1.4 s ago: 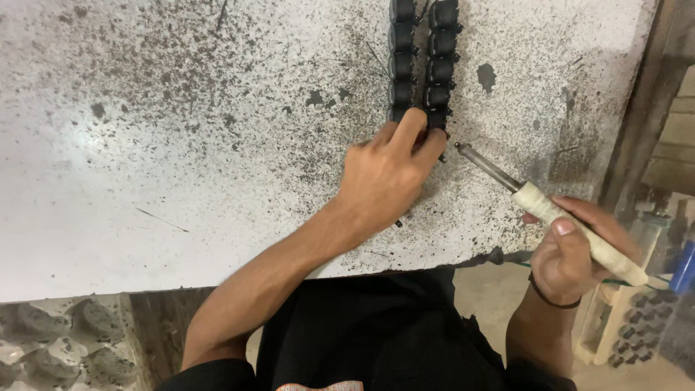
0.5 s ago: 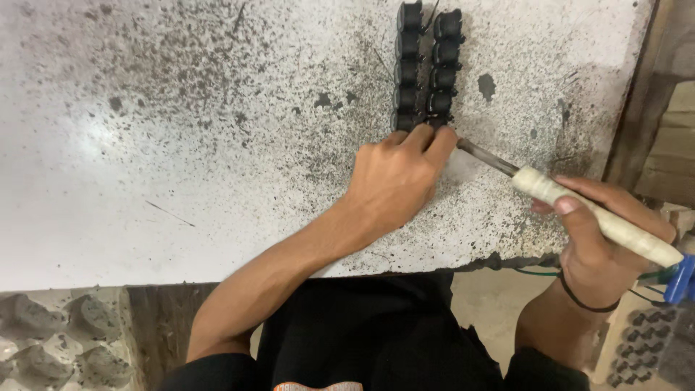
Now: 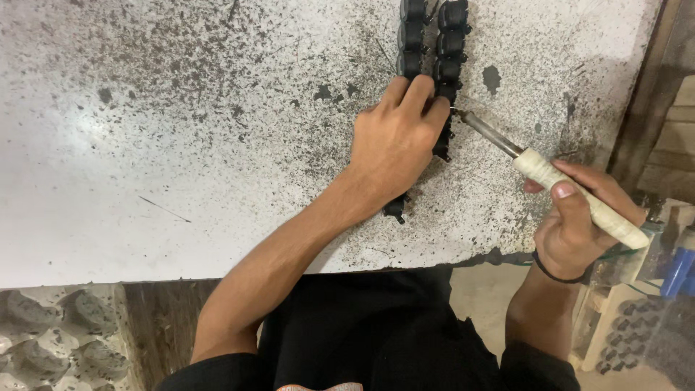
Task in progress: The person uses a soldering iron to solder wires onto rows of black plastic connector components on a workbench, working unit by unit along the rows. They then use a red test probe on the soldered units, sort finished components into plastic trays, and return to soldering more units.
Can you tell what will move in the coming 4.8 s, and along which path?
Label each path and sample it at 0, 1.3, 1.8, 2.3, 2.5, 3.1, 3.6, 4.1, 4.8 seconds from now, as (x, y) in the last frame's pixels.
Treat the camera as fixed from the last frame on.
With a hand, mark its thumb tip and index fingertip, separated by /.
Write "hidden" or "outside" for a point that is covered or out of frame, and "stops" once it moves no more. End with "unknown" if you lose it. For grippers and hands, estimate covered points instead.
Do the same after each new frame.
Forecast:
soldering iron with white taped handle: (548, 177) (554, 144) (576, 138) (565, 116) (566, 116) (565, 107) (587, 104) (572, 82) (574, 69)
thin solder wire: hidden hidden (329, 248) (325, 234) (326, 235) (330, 232) (336, 234) (330, 225) (335, 232)
left hand: (423, 120)/(436, 105) (435, 93)/(443, 83) (435, 90)/(454, 70) (434, 65)/(444, 55) (434, 67)/(443, 57) (446, 61)/(455, 51) (452, 48)/(462, 25) (441, 24)/(445, 19) (452, 32)/(461, 19)
right hand: (564, 182)/(586, 175) (567, 146)/(565, 137) (591, 140)/(585, 127) (585, 127)/(587, 113) (585, 124)/(580, 115) (574, 113)/(574, 102) (597, 108)/(594, 93) (591, 88)/(586, 75) (588, 71)/(581, 60)

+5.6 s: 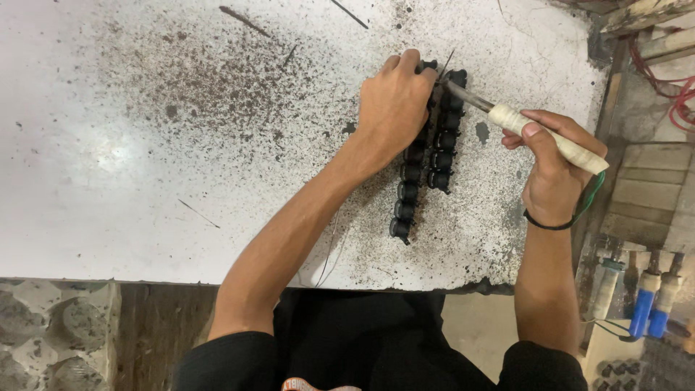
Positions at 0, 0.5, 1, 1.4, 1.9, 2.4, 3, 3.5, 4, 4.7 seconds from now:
soldering iron with white taped handle: (521, 125) (518, 121) (519, 117) (519, 143) (514, 143) (513, 140) (512, 170) (510, 169) (506, 164) (502, 193)
thin solder wire: (328, 252) (332, 248) (338, 250) (306, 267) (308, 269) (311, 264) (427, 117) hidden hidden hidden
left hand: (414, 92)/(422, 80) (420, 89)/(425, 79) (427, 86)/(429, 75) (399, 105)/(412, 94) (418, 116)/(423, 104) (423, 106)/(431, 94) (412, 121)/(419, 115) (415, 132)/(422, 123) (422, 122)/(425, 115) (414, 144)/(415, 142)
right hand: (533, 127)/(528, 115) (529, 121)/(523, 110) (531, 115)/(524, 104) (531, 145)/(526, 132) (522, 143)/(518, 132) (518, 139)/(515, 128) (523, 174)/(522, 161) (518, 170)/(515, 159) (518, 170)/(518, 155) (513, 198)/(513, 186)

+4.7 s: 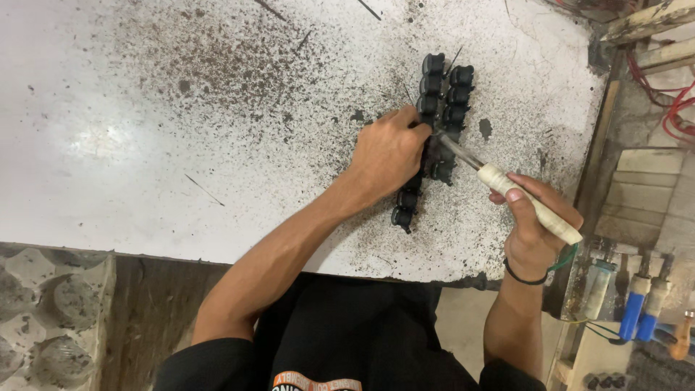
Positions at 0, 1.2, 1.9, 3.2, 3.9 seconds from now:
soldering iron with white taped handle: (503, 186) (496, 186) (499, 212) (510, 216) (491, 231)
left hand: (419, 136)/(420, 135) (421, 139)/(427, 133) (409, 156)/(414, 152) (405, 158)/(412, 149) (407, 182)/(414, 176)
right hand: (514, 190)/(514, 179) (499, 185)/(503, 174) (513, 220)/(512, 207) (521, 224)/(514, 213) (500, 233)/(501, 220)

